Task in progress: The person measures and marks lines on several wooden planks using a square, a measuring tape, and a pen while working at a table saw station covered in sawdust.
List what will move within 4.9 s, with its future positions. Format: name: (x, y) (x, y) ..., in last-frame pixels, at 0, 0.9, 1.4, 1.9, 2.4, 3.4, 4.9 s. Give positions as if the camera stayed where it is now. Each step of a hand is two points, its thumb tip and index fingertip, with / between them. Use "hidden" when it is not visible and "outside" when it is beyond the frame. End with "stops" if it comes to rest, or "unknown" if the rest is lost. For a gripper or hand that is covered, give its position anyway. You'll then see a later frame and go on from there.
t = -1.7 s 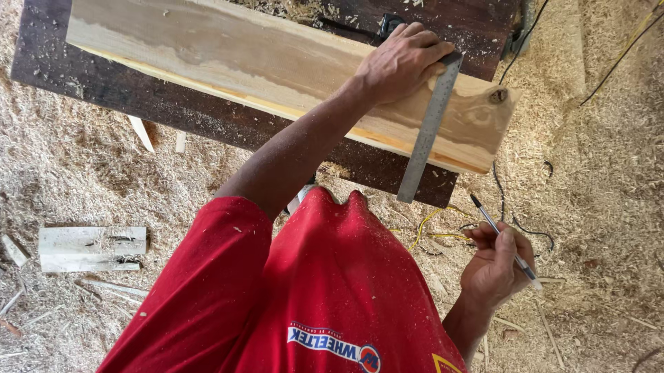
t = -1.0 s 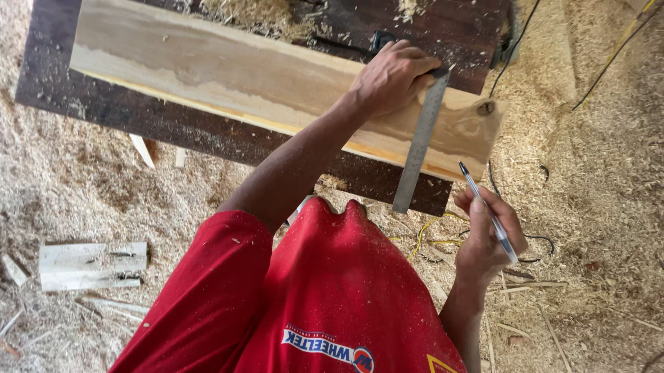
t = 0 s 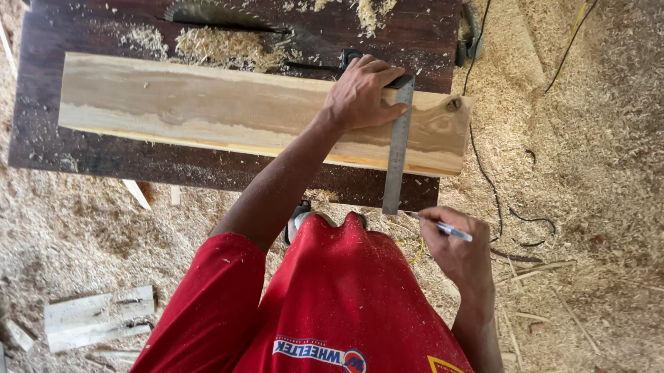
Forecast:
metal try square with black handle: (398, 138) (429, 143) (427, 142) (431, 141) (432, 144) (357, 117) (121, 90)
clear ballpoint pen: (441, 226) (473, 265) (473, 255) (495, 206) (470, 110) (470, 279) (164, 142)
left hand: (402, 111)/(399, 71) (430, 88)/(434, 77) (425, 85)/(431, 73) (429, 105)/(435, 72) (434, 108)/(436, 79) (329, 77)/(332, 65) (125, 170)/(147, 157)
right hand: (428, 218)/(424, 216) (460, 252)/(460, 246) (461, 246)/(458, 241) (486, 194)/(482, 187) (464, 104)/(462, 98) (467, 264)/(452, 266) (158, 145)/(160, 134)

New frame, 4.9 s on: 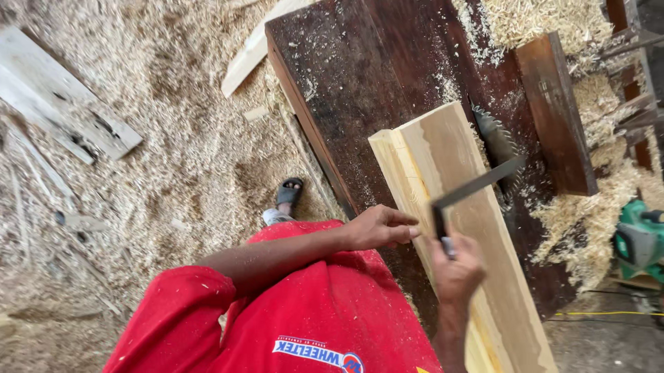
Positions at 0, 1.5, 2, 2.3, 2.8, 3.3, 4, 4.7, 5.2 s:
metal try square with black handle: (469, 189) (456, 164) (455, 164) (457, 165) (457, 165) (436, 178) (454, 167) (443, 135) (443, 131)
clear ballpoint pen: (448, 247) (517, 224) (514, 218) (506, 213) (500, 170) (470, 148) (546, 120) (524, 140) (510, 144)
left hand: (417, 238)/(418, 227) (432, 202)/(424, 201) (432, 201)/(421, 200) (432, 202)/(422, 199) (433, 203)/(423, 200) (434, 202)/(424, 197) (432, 203)/(421, 202) (418, 173)/(414, 174) (417, 170)/(412, 174)
right hand: (439, 238)/(450, 237) (500, 208)/(488, 211) (496, 201)/(486, 208) (527, 203)/(487, 203) (477, 168)/(477, 167) (442, 158)/(445, 157) (512, 124)/(516, 122) (496, 137)/(498, 137) (482, 141)/(484, 141)

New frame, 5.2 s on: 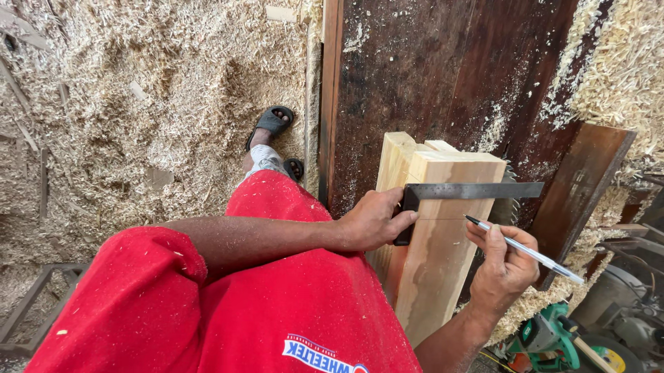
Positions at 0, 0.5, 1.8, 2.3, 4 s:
metal try square with black handle: (467, 191) (466, 192) (433, 192) (465, 193) (263, 88)
clear ballpoint pen: (524, 249) (518, 241) (496, 191) (571, 217) hidden
left hand: (414, 214)/(406, 211) (414, 219)/(408, 209) (419, 219)/(405, 204) (418, 219)/(410, 202) (328, 136)/(313, 103)
right hand: (498, 227)/(499, 227) (492, 220)/(493, 219) (466, 183)/(465, 184) (550, 200)/(562, 182) (485, 367)/(494, 364)

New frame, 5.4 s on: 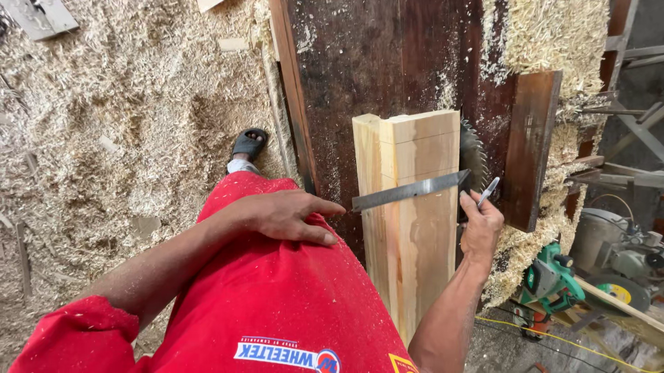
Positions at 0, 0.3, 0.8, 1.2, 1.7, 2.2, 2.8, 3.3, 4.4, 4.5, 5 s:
metal try square with black handle: (420, 188) (419, 185) (423, 186) (419, 184) (426, 181) (428, 181) (403, 187) (402, 188) (421, 183) (427, 182) (405, 186)
clear ballpoint pen: (487, 193) (485, 192) (490, 193) (488, 192) (489, 189) (487, 189) (460, 175) (457, 177) (477, 183) (495, 180) (443, 194)
left hand: (332, 241)/(340, 207) (325, 236)/(334, 204) (324, 232)/(334, 199) (354, 193)/(355, 174) (378, 195)/(379, 189) (382, 192)/(391, 198) (376, 198)/(389, 202) stops
right hand: (465, 197)/(465, 190) (465, 194)/(464, 189) (467, 192)/(469, 186) (466, 192)/(469, 187) (469, 189)/(469, 186) (468, 189)/(470, 185) (427, 172)/(425, 171) (417, 178)/(418, 178) (454, 169)/(455, 166) (470, 166)/(471, 164) (422, 178)/(422, 176)

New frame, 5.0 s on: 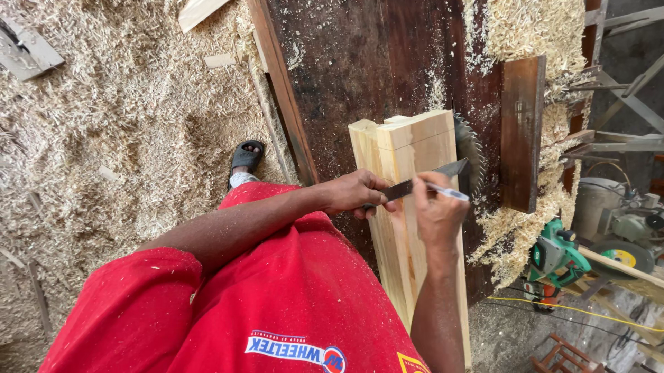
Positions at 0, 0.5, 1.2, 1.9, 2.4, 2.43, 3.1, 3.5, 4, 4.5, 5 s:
metal try square with black handle: (407, 186) (441, 209) (455, 142) (379, 58) (378, 65) (377, 65) (376, 64) (356, 34) (416, 60) (453, 143) (439, 159)
clear ballpoint pen: (444, 191) (540, 232) (518, 246) (481, 203) (475, 202) (476, 202) (477, 205) (447, 188) (393, 202) (536, 215) (500, 175)
left hand: (384, 201)/(392, 208) (395, 223)/(398, 231) (391, 190)/(400, 190) (351, 137)/(365, 125) (352, 137)/(364, 125) (353, 137)/(365, 125) (350, 134)/(362, 123) (321, 127)/(331, 114) (356, 130)/(364, 129) (382, 185)/(393, 181) (390, 175)/(388, 174)
right hand: (422, 177)/(422, 176) (511, 231)/(508, 217) (531, 239)/(496, 226) (470, 182)/(469, 176) (465, 180)/(465, 175) (465, 180)/(464, 175) (467, 184)/(464, 180) (424, 182)/(420, 182) (392, 213)/(395, 206) (521, 210)/(515, 204) (476, 184)/(476, 177)

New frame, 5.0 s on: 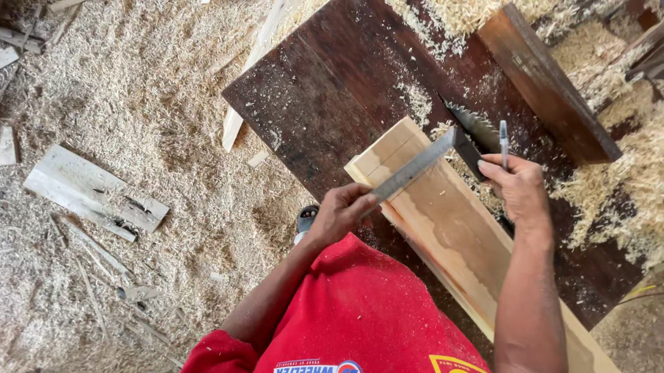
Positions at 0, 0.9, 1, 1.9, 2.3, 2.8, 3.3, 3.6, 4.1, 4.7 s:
metal try square with black handle: (423, 161) (403, 157) (403, 157) (401, 159) (403, 158) (402, 157) (397, 158) (377, 177) (391, 162) (386, 171)
clear ballpoint pen: (504, 145) (480, 141) (482, 140) (483, 142) (482, 143) (481, 142) (463, 121) (405, 138) (451, 113) (403, 148)
left hand: (373, 198)/(378, 196) (364, 191)/(372, 185) stops
right hand: (482, 166)/(481, 159) (455, 156)/(457, 146) (456, 157)/(458, 148) (457, 156)/(459, 147) (457, 156)/(459, 147) (457, 155)/(460, 146) (446, 127)/(430, 143) (375, 162)/(375, 158) (418, 130)/(417, 126) (402, 138)/(403, 138)

